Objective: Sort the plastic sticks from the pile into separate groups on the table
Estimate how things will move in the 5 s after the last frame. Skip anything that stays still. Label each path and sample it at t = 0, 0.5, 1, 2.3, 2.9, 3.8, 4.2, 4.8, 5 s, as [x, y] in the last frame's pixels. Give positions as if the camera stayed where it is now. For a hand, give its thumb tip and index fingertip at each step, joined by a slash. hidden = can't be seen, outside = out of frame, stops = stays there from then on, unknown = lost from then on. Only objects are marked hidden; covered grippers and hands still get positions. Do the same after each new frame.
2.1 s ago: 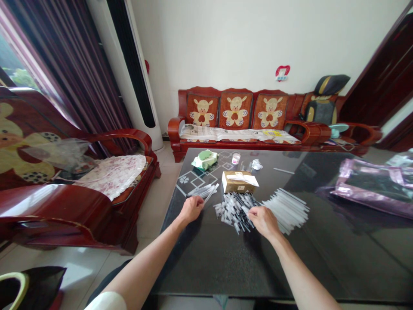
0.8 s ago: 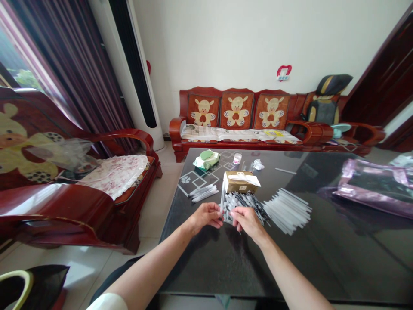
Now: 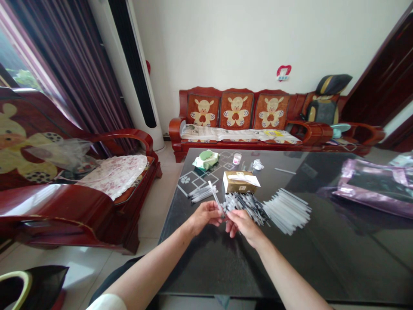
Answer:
translucent plastic pen tube: [216, 198] [210, 197] [210, 197] [208, 196] [208, 195] [203, 194] [203, 194] [198, 190] [194, 188]
thin black pen refill: hidden hidden hidden hidden hidden [247, 209] [241, 215] [232, 212] [262, 205]
left hand: [224, 212]/[222, 211] [218, 203]/[218, 202] [219, 202]/[218, 204] [218, 202]/[217, 203] [217, 201]/[217, 202] [213, 197]/[211, 199] [213, 198]/[212, 199] [210, 194]/[208, 195] [204, 191]/[202, 190]
right hand: [227, 211]/[224, 222] [225, 212]/[220, 222] [224, 214]/[222, 222] [225, 210]/[221, 219] [224, 211]/[221, 218] [250, 214]/[251, 219] [243, 214]/[245, 219] [236, 216]/[237, 223] [266, 209]/[266, 214]

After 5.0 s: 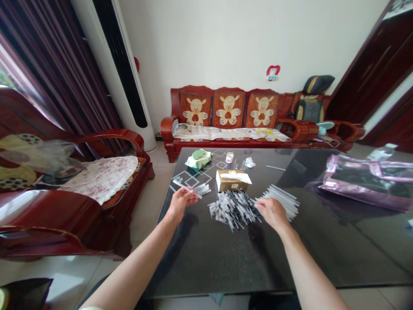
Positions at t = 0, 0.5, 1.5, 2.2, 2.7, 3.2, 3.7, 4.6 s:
translucent plastic pen tube: [186, 189] [197, 195] [203, 200] [208, 205] [221, 221] [218, 215] [224, 214] [230, 214]
thin black pen refill: [253, 201] [257, 213] hidden hidden hidden hidden hidden hidden
left hand: [196, 190]/[193, 190] [205, 199]/[202, 198] [213, 205]/[211, 206] [203, 193]/[206, 193] [215, 204]/[213, 207] [212, 204]/[210, 207] [203, 194]/[199, 200] [207, 208]/[210, 204]
right hand: [257, 205]/[257, 211] [261, 211]/[264, 217] [237, 202]/[238, 207] [218, 214]/[218, 223] [218, 214]/[214, 227] [216, 216]/[217, 226] [220, 214]/[221, 220] [230, 214]/[224, 209]

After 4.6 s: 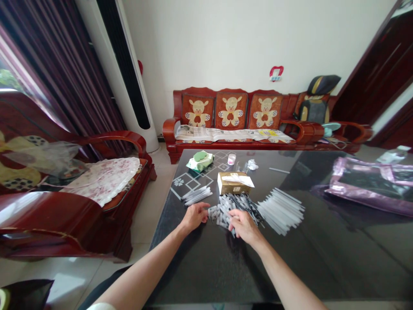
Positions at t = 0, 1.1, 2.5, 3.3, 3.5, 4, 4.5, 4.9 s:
translucent plastic pen tube: [231, 219] [274, 206] hidden hidden hidden hidden hidden hidden
left hand: [208, 212]/[210, 207] [190, 202]/[195, 194] [200, 211]/[201, 212] [208, 204]/[209, 203] [206, 201]/[207, 204] stops
right hand: [231, 219]/[225, 213] [268, 205]/[267, 202] [251, 204]/[249, 203] [217, 215]/[212, 225] [216, 217]/[214, 227] [217, 215]/[214, 225] stops

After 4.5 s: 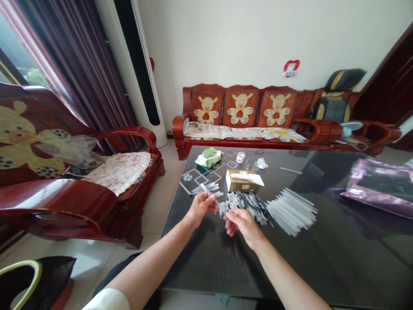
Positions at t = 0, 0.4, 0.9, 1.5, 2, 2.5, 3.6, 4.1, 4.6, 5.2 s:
translucent plastic pen tube: [211, 197] [211, 197] [212, 198] [211, 197] [206, 193] [206, 194] [200, 190] [206, 194] [218, 201] [233, 221]
thin black pen refill: hidden hidden hidden hidden [227, 209] [243, 209] [262, 204] [262, 211] hidden hidden
left hand: [217, 195]/[217, 199] [217, 195]/[217, 199] [217, 196]/[217, 200] [216, 195]/[216, 199] [212, 192]/[211, 195] [214, 194]/[212, 197] [207, 188]/[205, 191] [214, 194]/[213, 195] [225, 204]/[223, 204] [225, 203]/[225, 206]
right hand: [226, 212]/[226, 219] [226, 213]/[226, 219] [227, 210]/[224, 219] [228, 209]/[224, 218] [232, 212]/[233, 217] [248, 211]/[248, 216] [266, 209]/[267, 214] [267, 210]/[266, 215] [239, 205]/[239, 216] [229, 212]/[223, 222]

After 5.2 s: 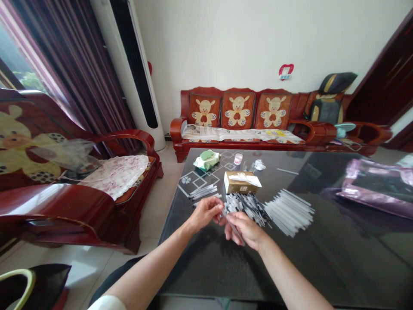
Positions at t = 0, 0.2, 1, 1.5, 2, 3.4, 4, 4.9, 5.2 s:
translucent plastic pen tube: [231, 224] [229, 222] [256, 209] [296, 197] [299, 202] hidden hidden hidden hidden
left hand: [223, 205]/[223, 208] [222, 204]/[219, 211] [217, 203]/[216, 204] [220, 206]/[217, 205] [219, 205]/[216, 203] [202, 209]/[206, 206] [201, 208]/[205, 205] [215, 202]/[215, 201] [219, 204]/[220, 206]
right hand: [227, 214]/[221, 224] [225, 216]/[224, 227] [251, 206]/[247, 206] [295, 206]/[290, 201] [291, 205]/[286, 199] [262, 210]/[262, 215] [238, 209]/[238, 213] [225, 210]/[221, 219] [224, 210]/[220, 221]

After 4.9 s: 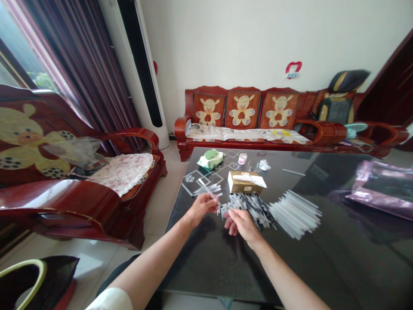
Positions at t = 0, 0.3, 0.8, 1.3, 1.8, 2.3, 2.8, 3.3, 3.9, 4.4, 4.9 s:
thin black pen refill: hidden hidden hidden hidden hidden hidden hidden [248, 204] [240, 216] [229, 213] [256, 213]
left hand: [219, 201]/[219, 200] [223, 203]/[224, 205] [224, 202]/[223, 206] [223, 202]/[223, 205] [223, 202]/[223, 205] [223, 202]/[223, 205] [223, 201]/[222, 204] [218, 197]/[216, 201] [219, 198]/[218, 202] [215, 193]/[213, 197] [220, 199]/[218, 202]
right hand: [229, 209]/[225, 218] [229, 209]/[224, 220] [226, 213]/[228, 220] [228, 210]/[226, 217] [227, 211]/[226, 218] [229, 208]/[224, 218] [227, 212]/[226, 219] [252, 206]/[251, 210] [244, 217]/[246, 219] [236, 219]/[239, 226] [261, 211]/[263, 217]

